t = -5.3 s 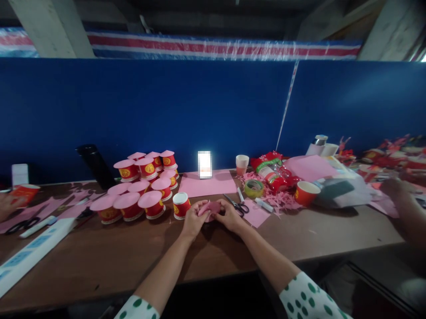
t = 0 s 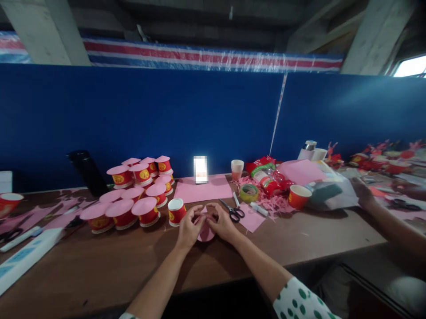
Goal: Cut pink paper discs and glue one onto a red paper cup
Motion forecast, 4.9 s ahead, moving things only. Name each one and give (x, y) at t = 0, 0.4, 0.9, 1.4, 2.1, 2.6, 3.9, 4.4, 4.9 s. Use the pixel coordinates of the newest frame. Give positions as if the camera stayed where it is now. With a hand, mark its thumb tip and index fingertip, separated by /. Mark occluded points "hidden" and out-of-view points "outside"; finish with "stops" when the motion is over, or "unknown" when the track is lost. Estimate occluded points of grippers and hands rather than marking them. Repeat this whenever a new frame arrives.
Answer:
left hand: (205, 216)/(202, 206) (205, 215)/(200, 205) (205, 215)/(200, 204) (206, 216)/(201, 205) (203, 214)/(204, 212) (205, 216)/(206, 211) (204, 215)/(203, 212) stops
right hand: (209, 220)/(207, 206) (209, 222)/(206, 208) (209, 219)/(208, 205) (210, 217)/(209, 206) (210, 214)/(207, 216) (210, 212)/(209, 214) unknown

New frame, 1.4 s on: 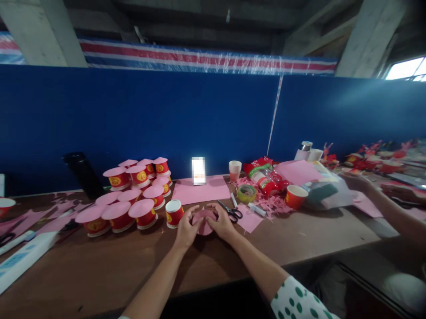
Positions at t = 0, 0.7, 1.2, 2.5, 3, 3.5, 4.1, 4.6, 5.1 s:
pink paper disc: (204, 223) (204, 225) (204, 225) (203, 222) (203, 225) (203, 223) (218, 230) (221, 227) (221, 233)
left hand: (203, 217)/(199, 206) (201, 215)/(202, 213) (203, 217)/(204, 212) (201, 216)/(201, 213) (202, 217)/(202, 216) (200, 216)/(199, 214) (213, 227)/(217, 226) (217, 225)/(222, 224) (217, 232)/(222, 229)
right hand: (208, 218)/(207, 207) (208, 215)/(205, 217) (208, 214)/(207, 215) unknown

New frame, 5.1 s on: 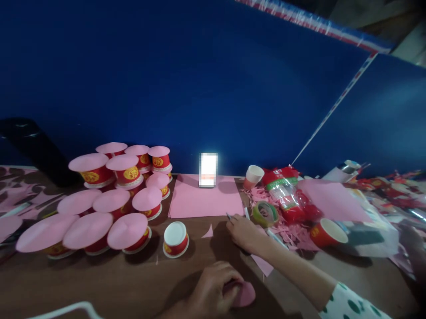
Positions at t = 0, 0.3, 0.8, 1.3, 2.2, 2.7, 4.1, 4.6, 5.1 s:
black-handled scissors: (230, 218) (230, 218) (230, 218) (230, 218) (230, 218) (230, 218) (240, 234) (240, 231) (234, 223)
small triangular pink paper scrap: (209, 232) (208, 233) (211, 232) (230, 236) hidden hidden hidden hidden hidden
right hand: (232, 231)/(230, 230) (215, 229)/(215, 230) (216, 230)/(216, 230) (231, 235)/(233, 235) (243, 230)/(241, 229) (284, 205)/(286, 207) (248, 242)/(246, 238) (250, 238)/(245, 233) (238, 236)/(235, 223)

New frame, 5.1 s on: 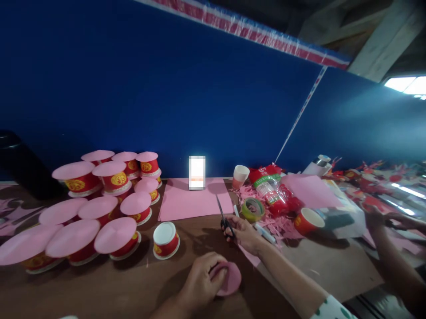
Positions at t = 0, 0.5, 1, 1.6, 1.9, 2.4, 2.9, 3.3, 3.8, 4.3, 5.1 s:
pink paper disc: (228, 278) (210, 249) (205, 244) stops
black-handled scissors: (224, 222) (235, 225) (234, 233) (228, 241) (227, 239) (229, 237) stops
left hand: (224, 270)/(229, 271) (209, 242)/(210, 238) (206, 236)/(205, 230) (202, 236)/(203, 234) (202, 236)/(202, 233) stops
right hand: (226, 230)/(223, 219) (230, 227)/(227, 216) (227, 234)/(225, 221) (225, 252)/(221, 240) (225, 251)/(221, 239) (227, 248)/(226, 244) (229, 246)/(224, 240) (229, 247)/(226, 243) (229, 245)/(227, 245) stops

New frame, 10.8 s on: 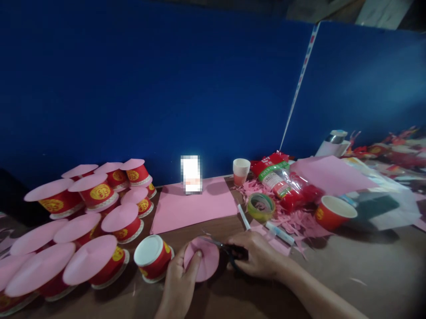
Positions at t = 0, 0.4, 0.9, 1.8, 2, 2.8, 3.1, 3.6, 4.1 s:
pink paper disc: (202, 259) (202, 260) (202, 261) (202, 260) (203, 259) (206, 262) (212, 274) (213, 279) (210, 274)
black-handled scissors: (224, 247) (224, 247) (224, 247) (236, 225) (237, 220) (227, 229) (227, 237) (218, 249) (214, 253)
left hand: (202, 251)/(200, 240) (202, 252)/(201, 243) (202, 251)/(200, 242) (201, 251)/(199, 240) (202, 252)/(199, 240) (205, 256)/(206, 244) (209, 268)/(216, 258) (212, 273)/(219, 263) (209, 265)/(212, 253)
right hand: (232, 261)/(236, 259) (232, 261)/(236, 258) (232, 260)/(236, 259) (239, 233)/(240, 229) (241, 231)/(243, 227) (239, 237)/(237, 230) (234, 248)/(236, 243) (228, 256)/(229, 256) (234, 265)/(225, 253)

